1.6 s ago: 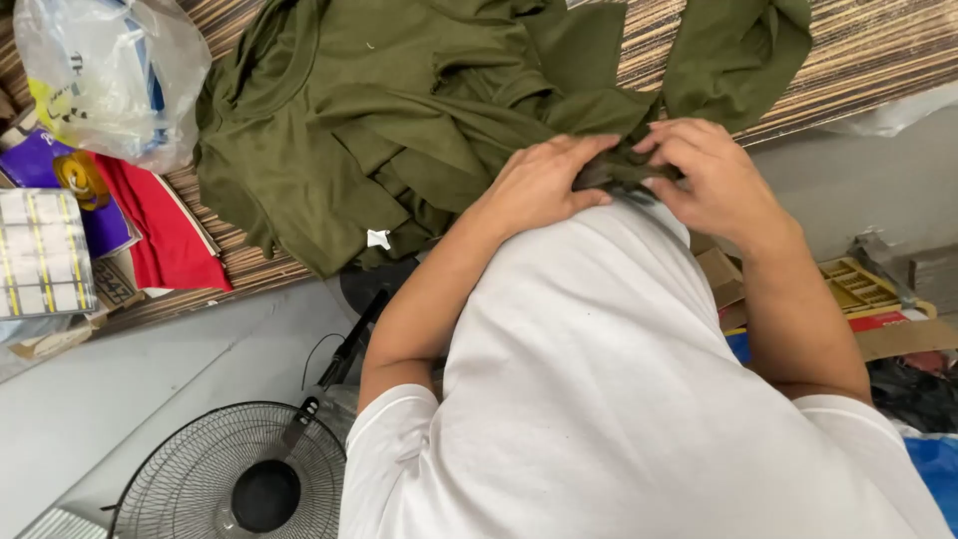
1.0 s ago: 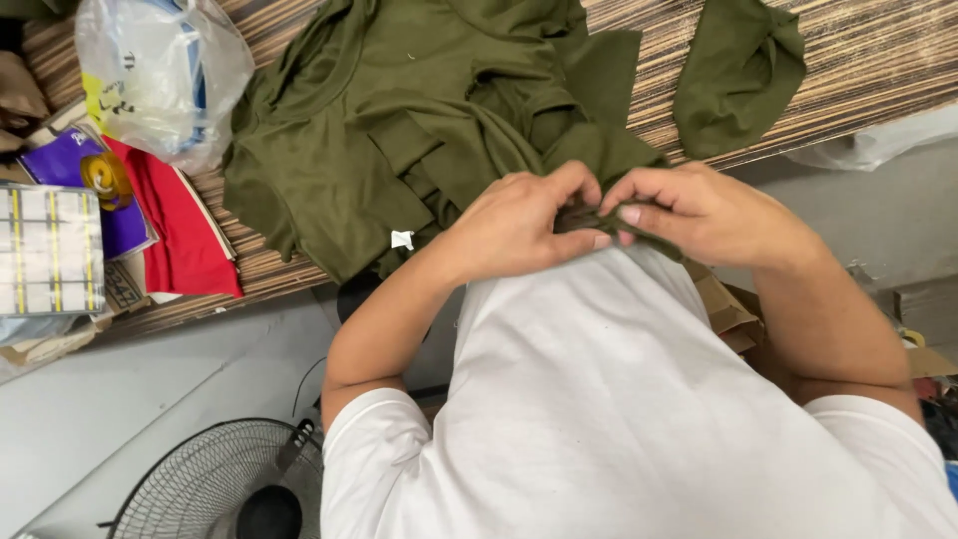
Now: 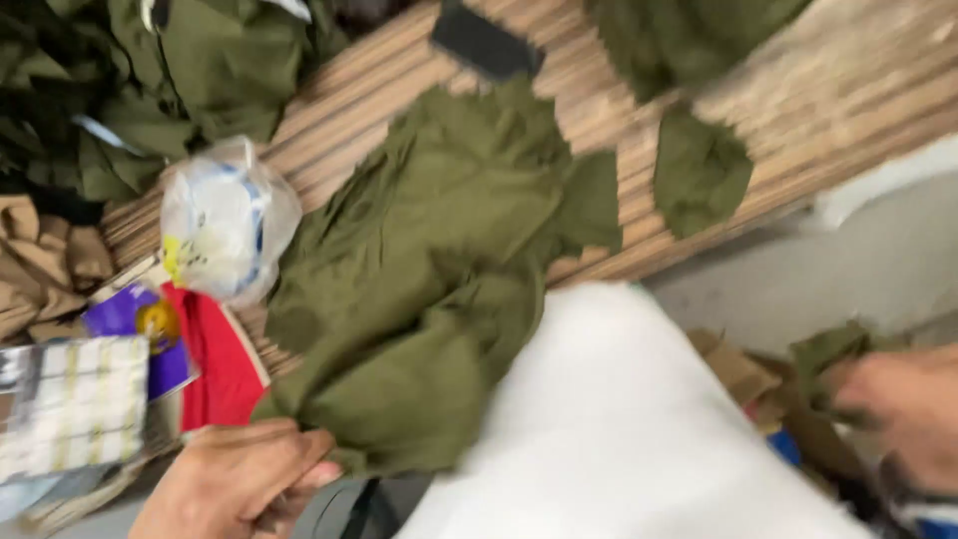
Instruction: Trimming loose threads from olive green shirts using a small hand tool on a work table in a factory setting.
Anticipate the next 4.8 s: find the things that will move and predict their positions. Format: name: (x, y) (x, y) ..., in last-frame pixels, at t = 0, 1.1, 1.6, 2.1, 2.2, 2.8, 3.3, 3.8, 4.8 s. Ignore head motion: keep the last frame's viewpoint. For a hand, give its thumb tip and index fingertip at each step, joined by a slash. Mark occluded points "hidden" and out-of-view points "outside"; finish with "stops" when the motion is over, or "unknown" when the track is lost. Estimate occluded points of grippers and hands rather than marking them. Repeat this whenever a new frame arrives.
olive green shirt: (419, 352) (425, 285) (403, 215) (365, 271) (459, 260) (506, 226) (511, 218) (453, 258) (434, 229)
small olive fabric scrap: (828, 356) (607, 164) (650, 178) stops
left hand: (332, 476)/(329, 462) (338, 290)/(337, 264) (23, 281)/(40, 289) outside (469, 494)/(453, 458) (378, 144)/(368, 147) (398, 184)/(385, 185) (442, 349)/(458, 312) (325, 253)/(305, 270)
right hand: (770, 419)/(760, 417) (587, 193)/(619, 138) (527, 180)/(531, 148) (607, 106)/(627, 69) (615, 101)/(637, 65) (614, 224)/(636, 231) (625, 259)/(638, 259) (524, 313)/(550, 232) (539, 173)/(566, 160)

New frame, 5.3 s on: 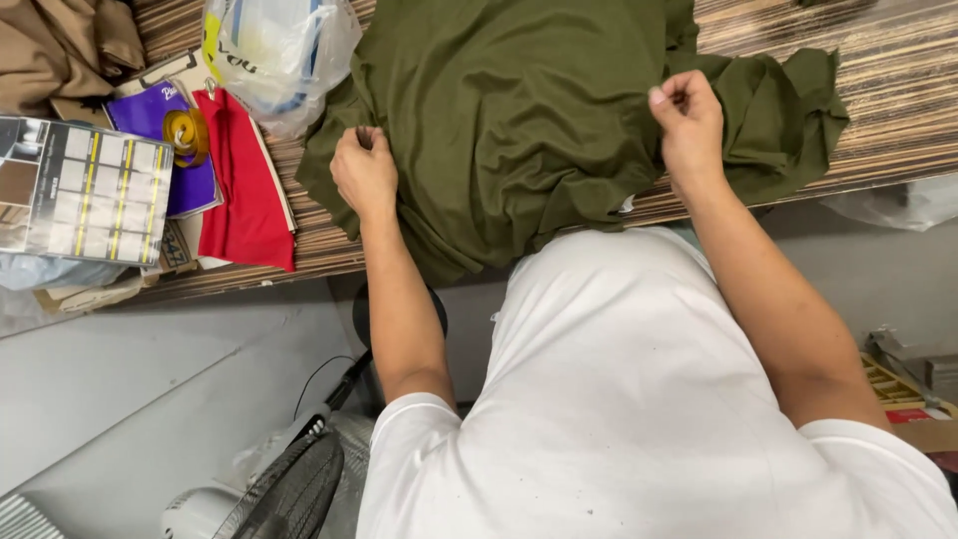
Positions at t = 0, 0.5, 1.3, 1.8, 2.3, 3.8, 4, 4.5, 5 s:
olive green shirt: (516, 112) (522, 113) hidden outside outside outside outside stops
small thread snips: hidden hidden (339, 298) (729, 150) hidden hidden hidden hidden hidden
small olive fabric scrap: (760, 108) (760, 108) (760, 108) (760, 108) (760, 108) (760, 108) (753, 104) (700, 103) (700, 103)
rounded olive fabric piece: (793, 135) (793, 135) (793, 135) (793, 135) (793, 135) (793, 135) (766, 142) (732, 130) (732, 130)
left hand: (374, 134)/(371, 145) (328, 123)/(337, 130) (272, 248)/(225, 243) (757, 55)/(731, 37) (889, 188)/(893, 170) (504, 134)/(471, 114) (500, 134)/(466, 117) (515, 136)/(480, 118) (514, 134)/(479, 119)
right hand: (655, 99)/(667, 107) (660, 88)/(621, 91) outside unknown

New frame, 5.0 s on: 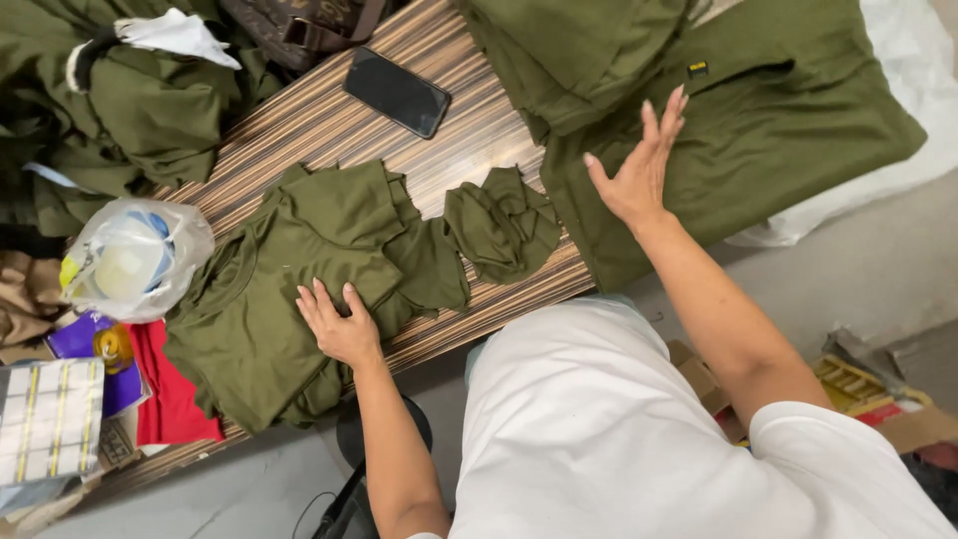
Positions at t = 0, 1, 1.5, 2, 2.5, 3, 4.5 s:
olive green shirt: (292, 281) (292, 281) (292, 281) (311, 283) (312, 294) (288, 315) (157, 302)
left hand: (345, 284)/(314, 280) (340, 279)/(311, 275) (240, 336)/(219, 329) (231, 389)/(222, 394) (230, 414)/(236, 424) (369, 308)/(353, 333) outside
right hand: (587, 149)/(647, 97) (616, 137)/(657, 99) (412, 255)/(399, 242) (371, 249)/(387, 246) (422, 267)/(430, 258) (408, 317)/(408, 301) (307, 383)/(267, 328)

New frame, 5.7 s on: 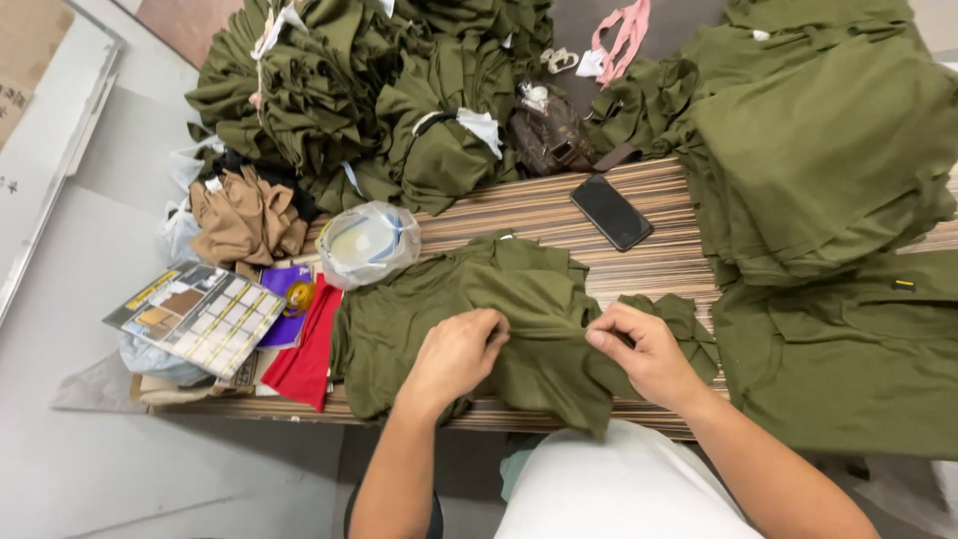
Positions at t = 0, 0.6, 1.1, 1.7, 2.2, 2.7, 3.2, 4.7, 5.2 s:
olive green shirt: (479, 322) (474, 328) (458, 334) (466, 327) (474, 308) (471, 307) (469, 306) (467, 320) (469, 321)
small thread snips: hidden hidden (460, 399) (473, 358) (480, 334) (524, 331) (493, 350) hidden (513, 335)
left hand: (501, 345)/(495, 339) (483, 358)/(489, 362) (482, 399)/(488, 383) (464, 360)/(462, 370) (496, 333)/(488, 338) (539, 332)/(536, 333) (521, 359)/(510, 361) (505, 317)/(510, 301) (535, 329)/(529, 332)
right hand: (591, 335)/(584, 338) (616, 322)/(604, 314) (604, 336)/(583, 327) (586, 352)/(583, 354) (580, 323)/(575, 320) (583, 318)/(580, 317) (567, 339)/(569, 340) (579, 321)/(572, 317) (588, 326)/(579, 321)

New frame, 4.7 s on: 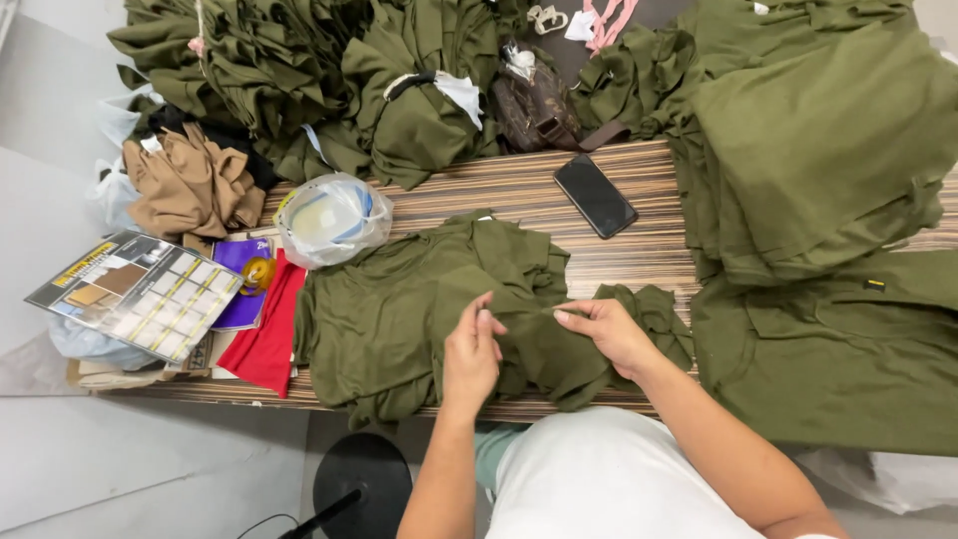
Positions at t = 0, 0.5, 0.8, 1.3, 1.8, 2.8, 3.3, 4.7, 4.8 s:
small thread snips: hidden (491, 333) (515, 333) (560, 332) (561, 334) (556, 334) (558, 332) (501, 344) (507, 335)
left hand: (483, 314)/(488, 296) (514, 329)/(507, 330) (515, 321)/(519, 290) (565, 341)/(549, 308) (565, 344)/(552, 311) (562, 344)/(548, 311) (565, 343)/(549, 311) (525, 333)/(506, 305) (527, 321)/(512, 304)
right hand: (558, 317)/(552, 312) (570, 326)/(559, 319) (568, 306)/(558, 299) (577, 320)/(563, 310) (582, 325)/(565, 315) (581, 324)/(564, 316) (582, 327)/(565, 318) (576, 326)/(566, 316) (576, 321)/(567, 307)

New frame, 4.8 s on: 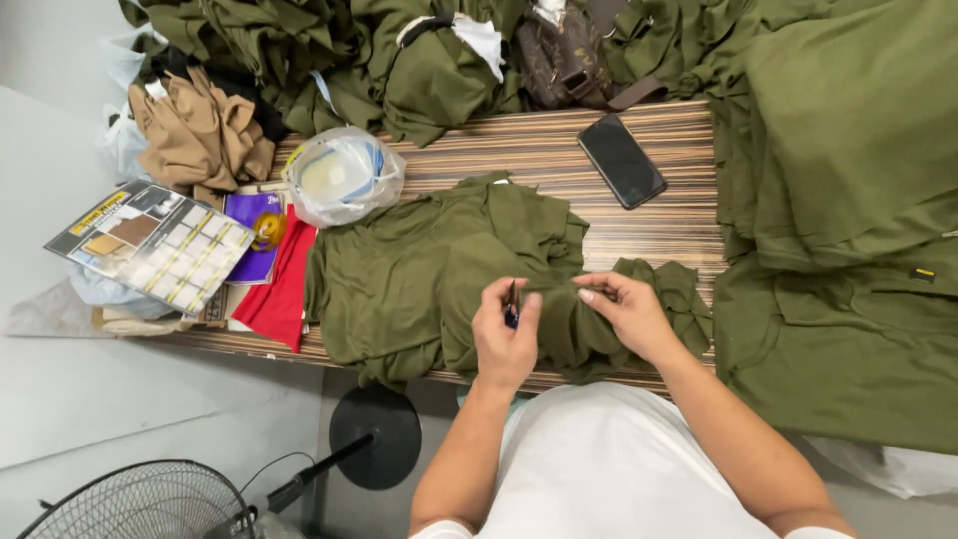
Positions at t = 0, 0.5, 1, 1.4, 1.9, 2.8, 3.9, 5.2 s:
small thread snips: (512, 307) (520, 299) (554, 302) (558, 311) (542, 310) (532, 311) (532, 303) (514, 338)
left hand: (534, 293)/(519, 274) (542, 288)/(544, 275) (574, 296)/(570, 287) (563, 297)/(562, 298) (544, 297)/(543, 301) (546, 295)/(546, 305) (552, 290)/(550, 301) (511, 304)/(520, 315)
right hand: (586, 292)/(578, 277) (583, 300)/(575, 274) (584, 303)/(576, 263) (570, 316)/(563, 296) (569, 319)/(560, 303) (566, 309)/(563, 308) (578, 297)/(575, 303) (547, 334)/(540, 322)

